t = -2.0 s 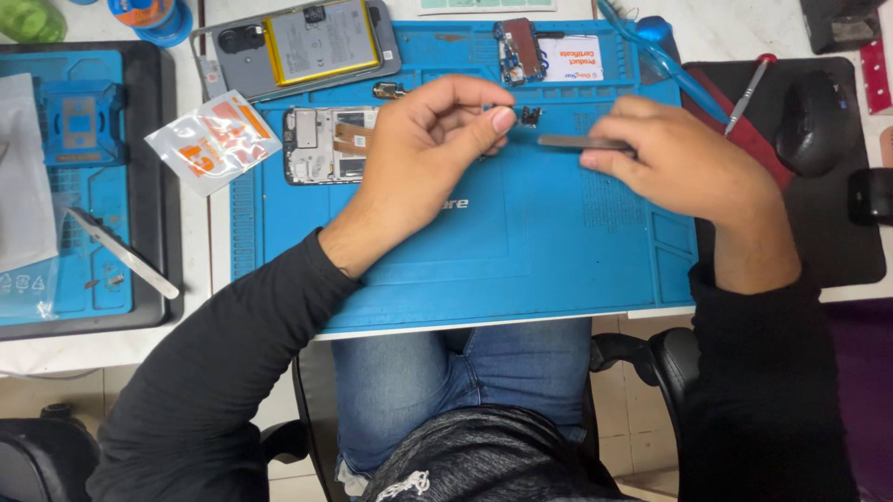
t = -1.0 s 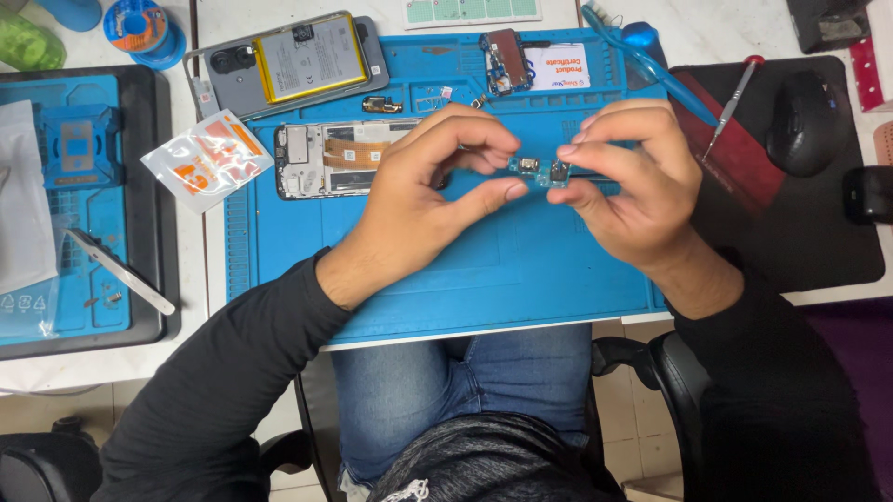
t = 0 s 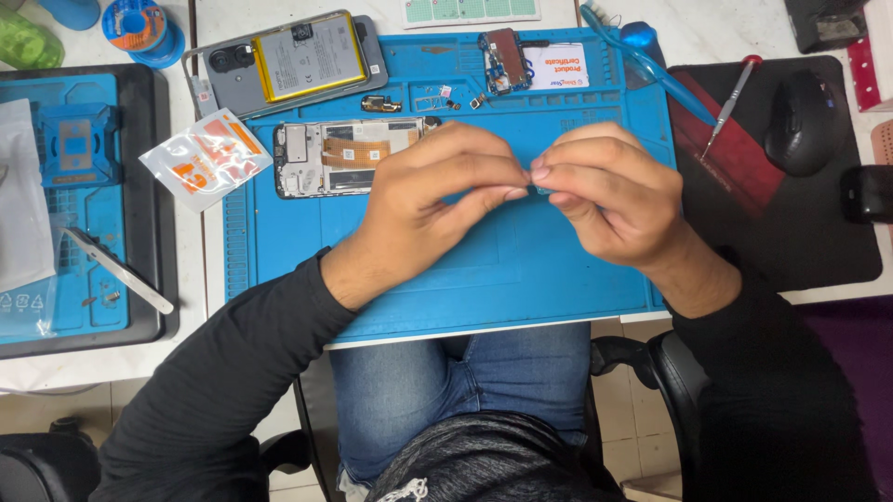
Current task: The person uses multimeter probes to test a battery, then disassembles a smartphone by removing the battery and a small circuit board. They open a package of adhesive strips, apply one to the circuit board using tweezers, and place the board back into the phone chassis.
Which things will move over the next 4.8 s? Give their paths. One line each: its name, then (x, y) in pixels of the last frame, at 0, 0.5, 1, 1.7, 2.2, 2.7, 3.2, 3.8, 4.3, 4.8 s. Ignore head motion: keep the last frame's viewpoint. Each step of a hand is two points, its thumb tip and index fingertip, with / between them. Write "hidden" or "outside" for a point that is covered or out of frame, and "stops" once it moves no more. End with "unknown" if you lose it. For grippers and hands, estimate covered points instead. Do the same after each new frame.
small blue circuit board with black jack: (532, 180) (542, 161) (534, 162) (536, 178) (534, 175) (538, 178) (541, 171) (529, 167) stops
left hand: (517, 193)/(519, 172) (520, 191)/(512, 141) (504, 164)/(504, 154) (518, 189)/(515, 189) (505, 171)/(508, 179) (513, 184)/(506, 186) (511, 180)/(506, 182) (513, 176)/(501, 172) (508, 168)/(495, 171) (508, 183)/(501, 150)
right hand: (540, 193)/(537, 173) (546, 179)/(583, 127) (530, 200)/(565, 132) (521, 198)/(552, 163) (527, 193)/(553, 157) (520, 191)/(547, 157) (524, 197)/(554, 142) (545, 170)/(541, 150) (535, 170)/(565, 135) (537, 171)/(571, 138)

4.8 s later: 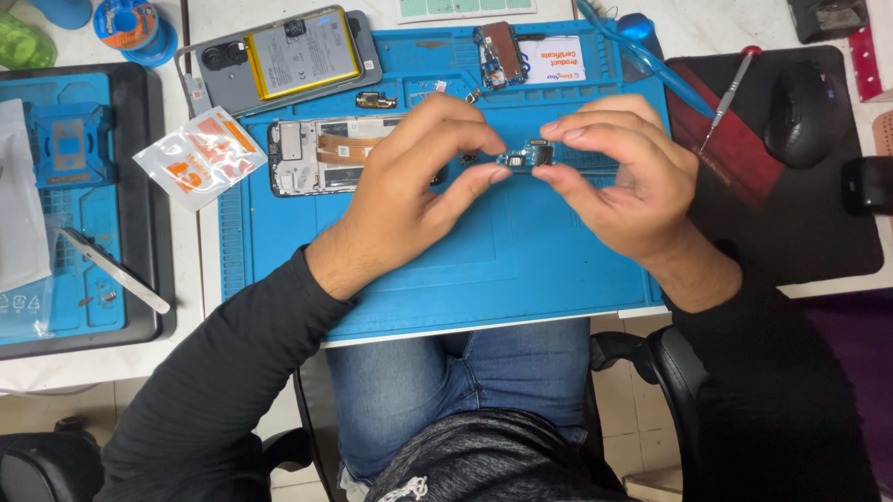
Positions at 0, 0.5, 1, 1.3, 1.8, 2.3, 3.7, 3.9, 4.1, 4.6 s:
small blue circuit board with black jack: (526, 156) (511, 162) (414, 99) (421, 102) (414, 94) (398, 89) (539, 168) (541, 162) stops
metal tweezers: (592, 173) (592, 173) (660, 83) (670, 94) (691, 119) stops
phone chassis with orange flex cable: (346, 156) (346, 156) (346, 156) (346, 156) (346, 156) (346, 156) (444, 224) (451, 226) (454, 214) (449, 191)
left hand: (504, 179)/(496, 145) (485, 181)/(477, 155) (395, 121)/(379, 107) (404, 117)/(389, 110) (395, 103)/(383, 96) (383, 90)/(367, 70) (429, 277)/(473, 177) (422, 265)/(481, 191) (423, 242)/(484, 177) (410, 231)/(415, 151)
right hand: (533, 166)/(567, 133) (521, 179)/(544, 142) (689, 116)/(692, 103) (628, 103)/(645, 77) (493, 154)/(483, 120) (458, 201)/(440, 102) (550, 159)/(537, 150) (538, 165)/(533, 145) (522, 256)/(505, 173) (483, 281)/(484, 205)

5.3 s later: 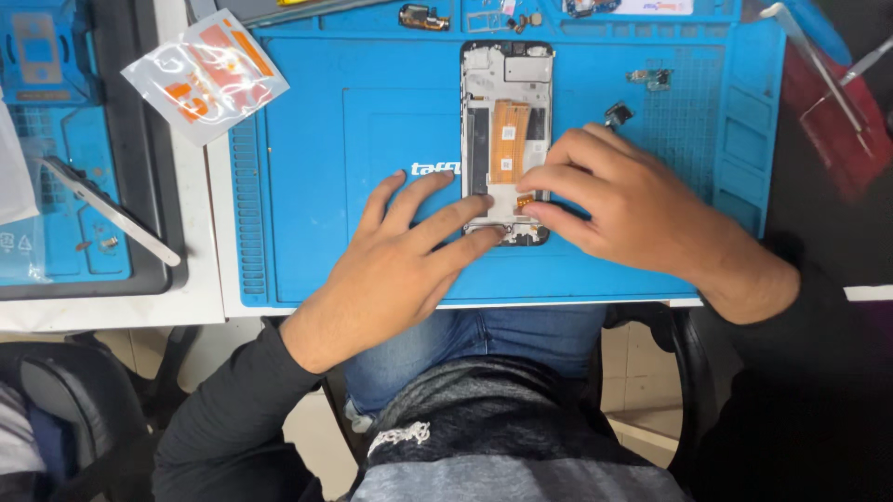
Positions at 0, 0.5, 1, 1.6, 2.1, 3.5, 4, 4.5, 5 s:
small blue circuit board with black jack: (615, 116) (615, 116) (614, 122) (613, 128) (504, 241) (519, 256) (519, 246) (518, 240) (521, 238)
left hand: (454, 265)/(498, 232) (461, 269)/(474, 238) (461, 261)/(481, 226) (457, 256)/(489, 228) (487, 267)/(483, 228) (491, 257)/(484, 249) (493, 250)/(492, 239) (496, 246)/(496, 228) (499, 251)/(497, 234)
right hand: (528, 217)/(528, 197) (534, 223)/(527, 217) (590, 176)/(576, 162) (604, 139)/(604, 105) (526, 249)/(540, 230) (533, 262)/(544, 236) (544, 250)/(547, 225) (539, 246)/(538, 235) (539, 248)/(549, 222)

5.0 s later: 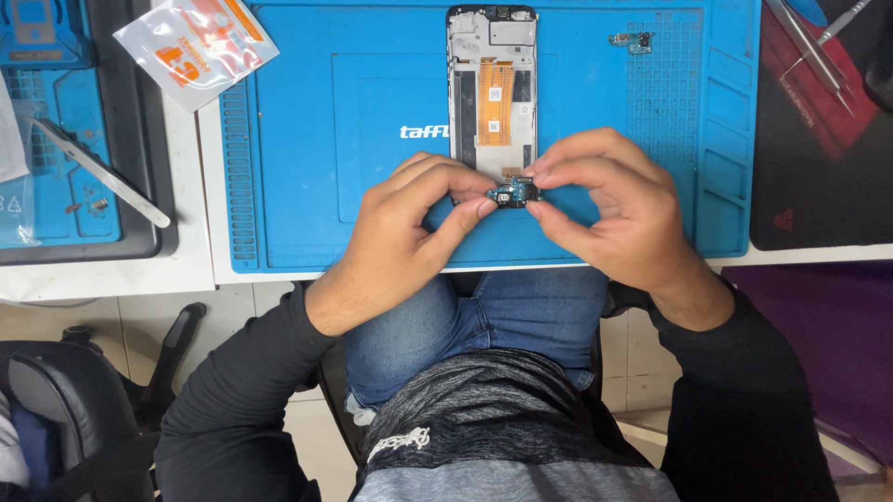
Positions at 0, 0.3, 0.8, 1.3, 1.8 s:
small blue circuit board with black jack: (512, 192) (514, 200) (502, 192) (587, 103) (577, 86)
gray cable: hidden hidden hidden (18, 276) (54, 289)
left hand: (491, 208)/(488, 191) (494, 208)/(489, 191) (482, 223)/(487, 188) (50, 299)/(12, 296) (200, 297)/(216, 298)
right hand: (531, 209)/(540, 178) (535, 212)/(527, 173) (532, 203)/(527, 170) (603, 115)/(585, 79) (589, 94)/(567, 60)

